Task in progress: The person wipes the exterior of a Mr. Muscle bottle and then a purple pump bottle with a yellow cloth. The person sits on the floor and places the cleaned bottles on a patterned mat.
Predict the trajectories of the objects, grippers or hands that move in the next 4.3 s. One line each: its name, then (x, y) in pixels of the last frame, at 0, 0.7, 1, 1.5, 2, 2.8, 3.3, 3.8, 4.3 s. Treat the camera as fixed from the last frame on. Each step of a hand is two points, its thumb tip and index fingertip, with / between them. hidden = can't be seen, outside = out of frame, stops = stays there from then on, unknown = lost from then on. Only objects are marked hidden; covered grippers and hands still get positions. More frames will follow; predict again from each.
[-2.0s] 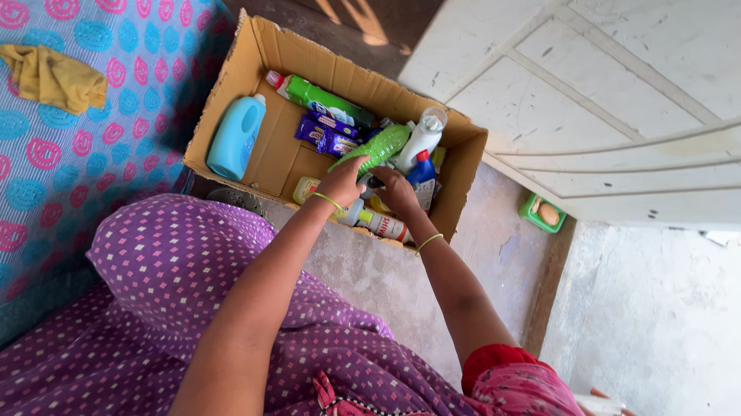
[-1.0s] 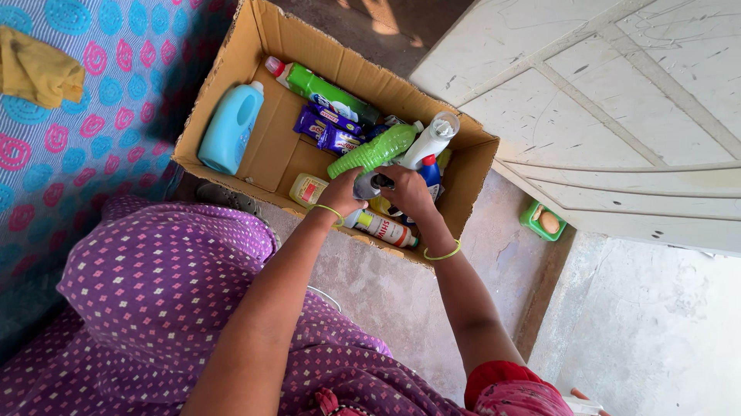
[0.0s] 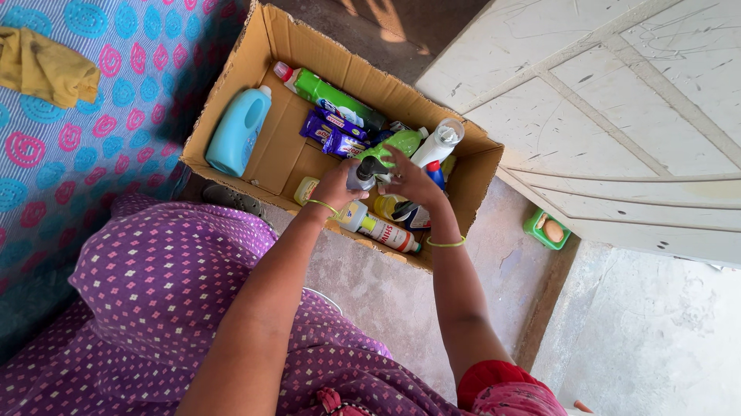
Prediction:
purple pump bottle: (361, 177) (357, 177) (351, 169) (335, 157) (292, 166) (215, 172) (132, 183) (179, 184) (197, 177)
yellow cloth: (46, 67) (46, 67) (46, 67) (46, 67) (46, 67) (46, 67) (46, 67) (117, 76) (233, 73)
left hand: (368, 196)/(360, 162) (367, 190)/(355, 154) (360, 184)/(355, 153) (334, 164)/(336, 133) (277, 161)/(288, 130) (172, 147)/(190, 118) (86, 164)/(94, 132) (150, 167)/(155, 130) (171, 154)/(174, 123)
right hand: (376, 191)/(381, 142) (359, 201)/(351, 178) (359, 196)/(351, 176) (355, 195)/(347, 179) (323, 207)/(318, 198) (263, 186)/(257, 190) (137, 117)/(121, 105) (149, 86)/(144, 78) (217, 78)/(215, 72)

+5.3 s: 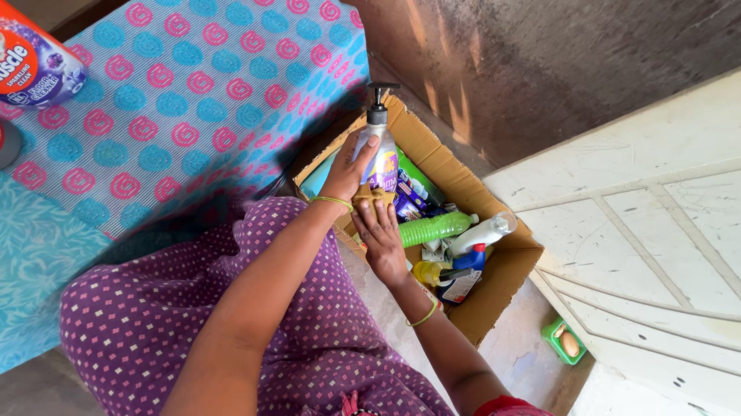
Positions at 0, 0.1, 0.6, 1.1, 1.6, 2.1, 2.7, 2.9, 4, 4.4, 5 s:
purple pump bottle: (377, 159) (377, 160) (374, 169) (373, 183) (373, 179) (374, 174) (370, 174) (380, 185) (405, 207) (400, 198) (391, 179)
yellow cloth: (373, 198) (376, 198) (406, 209) (384, 131) (392, 135) (403, 146) (391, 219) (395, 229) (437, 180) (436, 178) (412, 247)
left hand: (373, 139)/(377, 132) (371, 138)/(375, 134) (362, 136)/(376, 133) (376, 150)/(382, 137) (373, 146)/(380, 135) (372, 142)/(382, 135) (364, 143)/(373, 136) (373, 156)/(389, 146) (409, 184)/(417, 166) (391, 175)/(397, 166) (381, 162)/(375, 142)
right hand: (371, 231)/(353, 210) (372, 228)/(359, 212) (401, 211)/(401, 191) (386, 170)/(383, 138) (397, 164)/(385, 143) (406, 165)/(401, 139) (390, 229)/(384, 202) (397, 223)/(383, 202) (430, 205)/(426, 168) (437, 189)/(421, 174) (398, 237)/(393, 222)

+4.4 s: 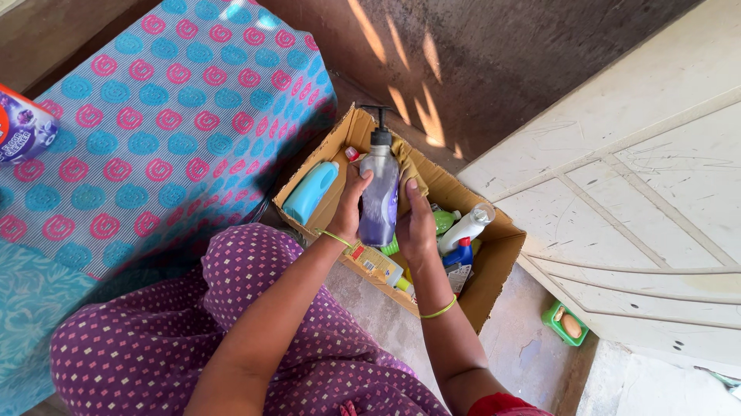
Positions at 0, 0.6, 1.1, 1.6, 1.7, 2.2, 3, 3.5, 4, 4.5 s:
purple pump bottle: (379, 194) (366, 177) (242, 172) (120, 267) (95, 284) (23, 377) (7, 378) (23, 379) outside outside
yellow cloth: (409, 170) (398, 239) (396, 177) (213, 247) (185, 263) (117, 323) outside outside outside outside
left hand: (366, 173)/(371, 165) (352, 161)/(346, 144) (256, 169)/(199, 141) (134, 257)/(51, 249) (107, 275)/(20, 271) (40, 387)/outside (57, 363)/outside (64, 368)/outside outside (8, 415)/outside
right hand: (412, 180)/(396, 169) (384, 233)/(378, 220) (392, 193)/(399, 176) (191, 293)/(174, 230) (164, 320)/(144, 244) (107, 376)/(72, 321) outside outside (20, 269)/outside outside

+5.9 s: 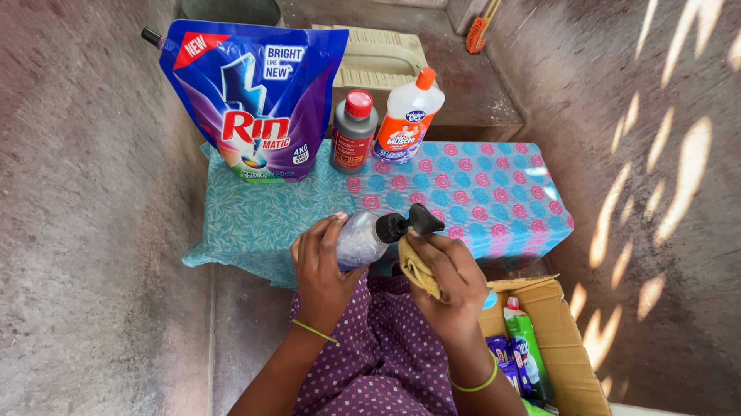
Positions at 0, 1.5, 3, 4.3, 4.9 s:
purple pump bottle: (361, 239) (367, 249) (395, 292) (390, 296) (390, 295)
yellow cloth: (418, 268) (416, 295) (425, 236) (422, 257) (425, 239)
left hand: (374, 263)/(343, 218) (373, 258)/(345, 229) (412, 326)/(393, 263) (408, 332)/(395, 272) (407, 331)/(396, 268)
right hand: (409, 263)/(413, 233) (401, 287)/(416, 259) (439, 246)/(410, 236) (428, 261)/(413, 281) (429, 259)/(406, 271)

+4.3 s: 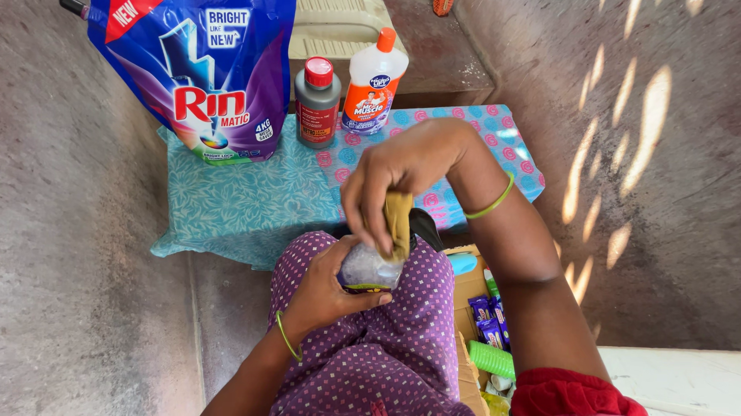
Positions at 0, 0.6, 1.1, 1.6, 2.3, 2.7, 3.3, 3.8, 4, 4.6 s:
purple pump bottle: (370, 266) (370, 264) (360, 260) (364, 266) (330, 225) (341, 230) (347, 230) (356, 241) (357, 244) (362, 255)
yellow cloth: (397, 222) (399, 204) (398, 202) (391, 211) (371, 229) (369, 212) (375, 202) (387, 192) (376, 187) (401, 167)
left hand: (390, 299)/(375, 242) (389, 298)/(375, 238) (380, 294)/(360, 232) (384, 298)/(365, 238) (361, 247)/(322, 204) (374, 248)/(334, 206) (373, 252)/(334, 210) (380, 261)/(346, 214) (382, 265)/(352, 216) (383, 280)/(364, 225)
right hand: (403, 226)/(389, 247) (404, 223)/(382, 237) (407, 208)/(393, 200) (408, 215)/(391, 207) (373, 233)/(367, 207) (371, 221)/(365, 203) (363, 203)/(366, 184) (385, 185)/(393, 179) (375, 187)/(388, 176) (397, 167)/(383, 162)

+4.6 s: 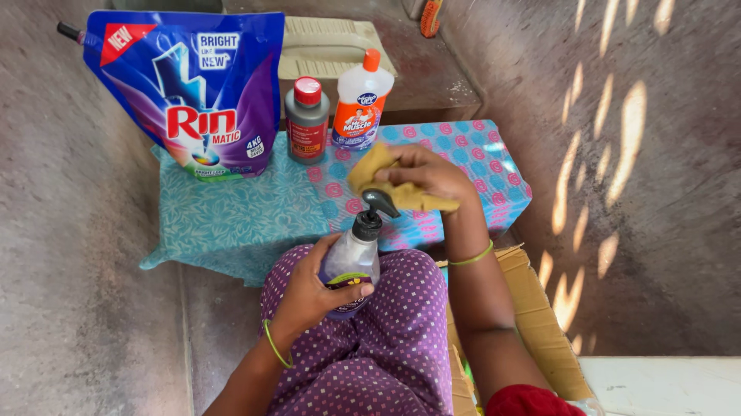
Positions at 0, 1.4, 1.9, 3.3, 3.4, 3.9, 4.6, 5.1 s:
purple pump bottle: (351, 266) (368, 311) (360, 287) (344, 244) (342, 244) (340, 250) (343, 251) (338, 231)
yellow cloth: (388, 179) (377, 243) (367, 204) (420, 195) (392, 210) (405, 229) (404, 231) (355, 238)
left hand: (371, 290)/(353, 236) (354, 331)/(383, 281) (361, 309)/(374, 256) (365, 264)/(330, 221) (364, 263)/(329, 222) (360, 269)/(329, 225) (363, 271)/(331, 228) (345, 247)/(321, 213)
right hand: (384, 179)/(370, 174) (386, 251)/(360, 257) (363, 195)/(354, 200) (416, 199)/(418, 175) (415, 222)/(390, 198) (395, 238)/(386, 218) (388, 246)/(387, 227) (333, 267)/(324, 241)

